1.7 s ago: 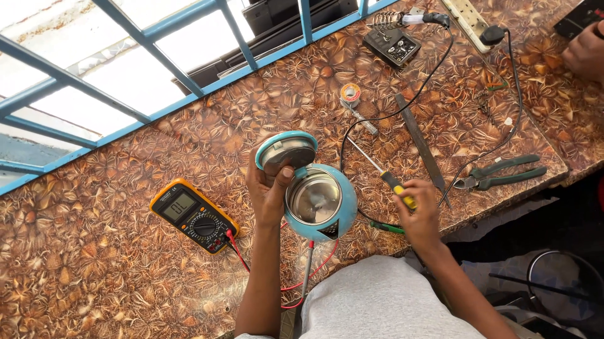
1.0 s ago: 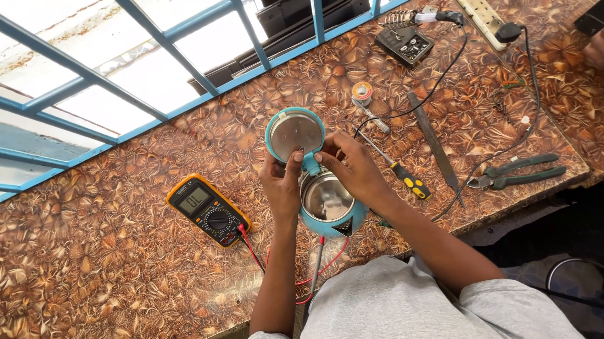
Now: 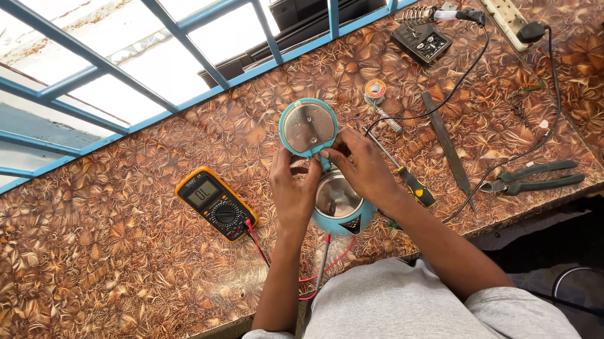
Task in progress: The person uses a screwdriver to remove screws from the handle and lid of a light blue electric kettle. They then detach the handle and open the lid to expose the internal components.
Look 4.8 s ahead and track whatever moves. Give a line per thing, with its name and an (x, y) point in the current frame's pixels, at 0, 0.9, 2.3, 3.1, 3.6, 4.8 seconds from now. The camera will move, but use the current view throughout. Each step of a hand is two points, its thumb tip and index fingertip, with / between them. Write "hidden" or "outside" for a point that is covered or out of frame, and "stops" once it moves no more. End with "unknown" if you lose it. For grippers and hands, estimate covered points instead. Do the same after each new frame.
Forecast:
round blue and steel kettle lid: (309, 127) (312, 125) (314, 126) (314, 131) (326, 124) (310, 143)
light blue electric kettle: (342, 200) (338, 199) (336, 200) (336, 206) (332, 208) (327, 209)
left hand: (316, 160)/(302, 147) (318, 157)/(306, 147) (318, 158)/(308, 158) (325, 170)/(315, 155) (337, 190)/(330, 159) (327, 183)/(322, 154)
right hand: (323, 150)/(334, 152) (324, 146)/(333, 149) (325, 149)/(335, 154) (324, 157)/(352, 109) (338, 160)/(305, 152) (331, 162)/(323, 163)

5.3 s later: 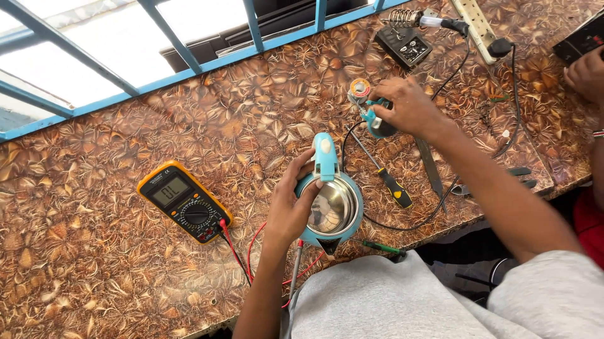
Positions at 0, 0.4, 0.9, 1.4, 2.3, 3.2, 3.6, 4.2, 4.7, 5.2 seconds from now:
yellow and black screwdriver: (383, 173) (383, 173) (383, 173) (456, 146) (389, 148) (343, 143) (367, 171) (388, 192) (360, 146) (368, 104)
round blue and steel kettle lid: (380, 118) (330, 131) (322, 129) stops
left hand: (320, 185)/(314, 150) (321, 189)/(307, 155) (310, 189)/(294, 159) (306, 189)/(308, 166) (305, 190)/(302, 179) stops
right hand: (374, 107)/(374, 104) (326, 113)/(325, 112) (375, 170)/(389, 156) (478, 140)/(492, 130) (479, 151)/(458, 92) (303, 132)/(352, 100) (377, 143)/(417, 138) (428, 206)/(426, 183) (334, 130)/(381, 100) (418, 70)/(362, 82)

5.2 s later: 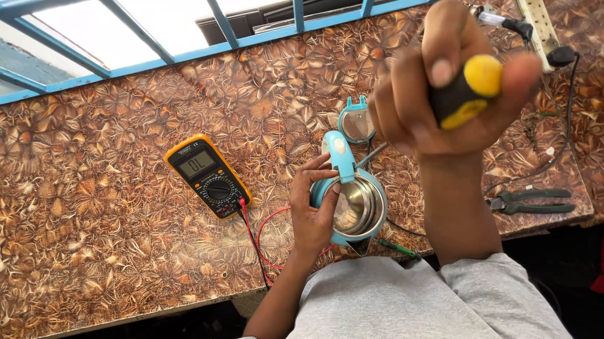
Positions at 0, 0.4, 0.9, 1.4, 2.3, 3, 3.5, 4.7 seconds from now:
yellow and black screwdriver: (442, 102) (438, 117) (402, 142) (362, 130) (386, 137) (368, 138) (391, 133) (460, 132)
light blue electric kettle: (350, 205) (354, 207) (356, 213) (356, 213) (356, 213) (356, 213) (356, 213) (361, 214)
left hand: (337, 184)/(335, 173) (348, 182)/(344, 161) (376, 163)/(381, 149) (373, 152)/(359, 155) (382, 164)/(363, 163) (377, 162)/(362, 159) (375, 163)/(384, 156) (362, 174)/(357, 172)
right hand: (531, 70)/(442, 76) (521, 31)/(425, 78) (523, 37)/(401, 65) (365, 152)/(367, 141) (368, 157)/(369, 144) (373, 157)/(377, 146) (388, 152)/(375, 145) (426, 149)/(404, 128)

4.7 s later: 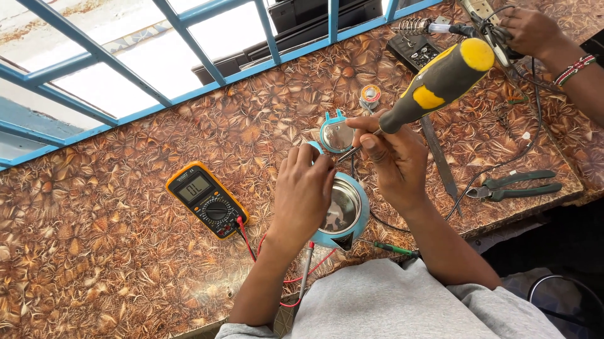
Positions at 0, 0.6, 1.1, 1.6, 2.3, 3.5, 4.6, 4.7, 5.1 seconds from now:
yellow and black screwdriver: (394, 119) (413, 119) (420, 123) (432, 126) (437, 123) (319, 146) (308, 154) (314, 155) (306, 152)
left hand: (334, 173)/(329, 172) (333, 172)/(327, 172) (334, 172)/(328, 172) (333, 178)/(326, 168) (331, 174)/(327, 169) (276, 167)/(290, 154) (339, 134)/(290, 143) (347, 139)/(295, 136) (322, 170)/(321, 133)
right hand: (368, 136)/(349, 122) (385, 137)/(366, 121) (391, 139)/(371, 123) (404, 142)/(385, 123) (403, 140)/(382, 122) (308, 155)/(299, 153) (310, 166)/(307, 151) (308, 167)/(308, 153) (313, 170)/(302, 156)

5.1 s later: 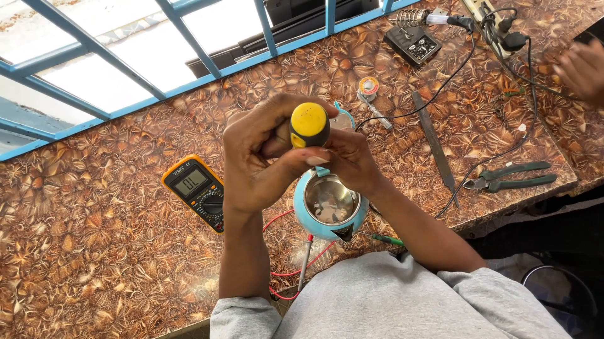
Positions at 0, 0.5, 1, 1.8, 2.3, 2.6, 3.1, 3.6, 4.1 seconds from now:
yellow and black screwdriver: (310, 139) (314, 136) (305, 142) (305, 137) (297, 138) (306, 143) (292, 149) (288, 135) (287, 120)
left hand: (330, 154)/(327, 117) (367, 110)/(297, 122) (306, 137)/(323, 116) (296, 129)/(311, 88) (341, 108)/(280, 115) (258, 162)/(273, 112) (313, 176)/(307, 168) (312, 171)/(303, 184) (311, 170)/(304, 161)
right hand: (316, 159)/(303, 146) (315, 146)/(311, 144) (310, 156)/(306, 150) (310, 156)/(307, 154) (303, 161)/(301, 148) (306, 156)/(302, 163) (305, 159)/(305, 148) (315, 148)/(303, 146) (321, 146)/(310, 141)

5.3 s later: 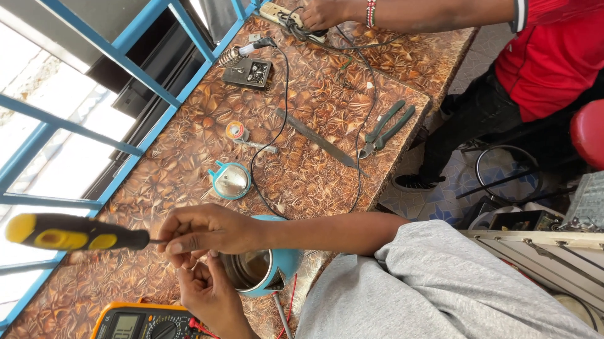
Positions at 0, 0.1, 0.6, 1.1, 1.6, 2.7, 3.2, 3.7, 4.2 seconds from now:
yellow and black screwdriver: (135, 239) (135, 242) (138, 265) (141, 235) (154, 223) (170, 200) (266, 168) (297, 173) (298, 178)
left hand: (209, 254)/(208, 258) (208, 254)/(207, 253) (207, 256)/(207, 261) (207, 254)/(206, 260) (208, 255)/(206, 251) (205, 257)/(203, 253) (166, 258)/(170, 253) (201, 212)/(199, 212) (180, 224)/(180, 220)
right hand: (174, 248)/(163, 244) (175, 248)/(163, 245) (175, 259)/(164, 249) (174, 249)/(161, 240) (175, 242)/(169, 242) (183, 222)/(160, 224) (289, 179)/(286, 177) (316, 182)/(313, 176) (308, 178)/(306, 171)

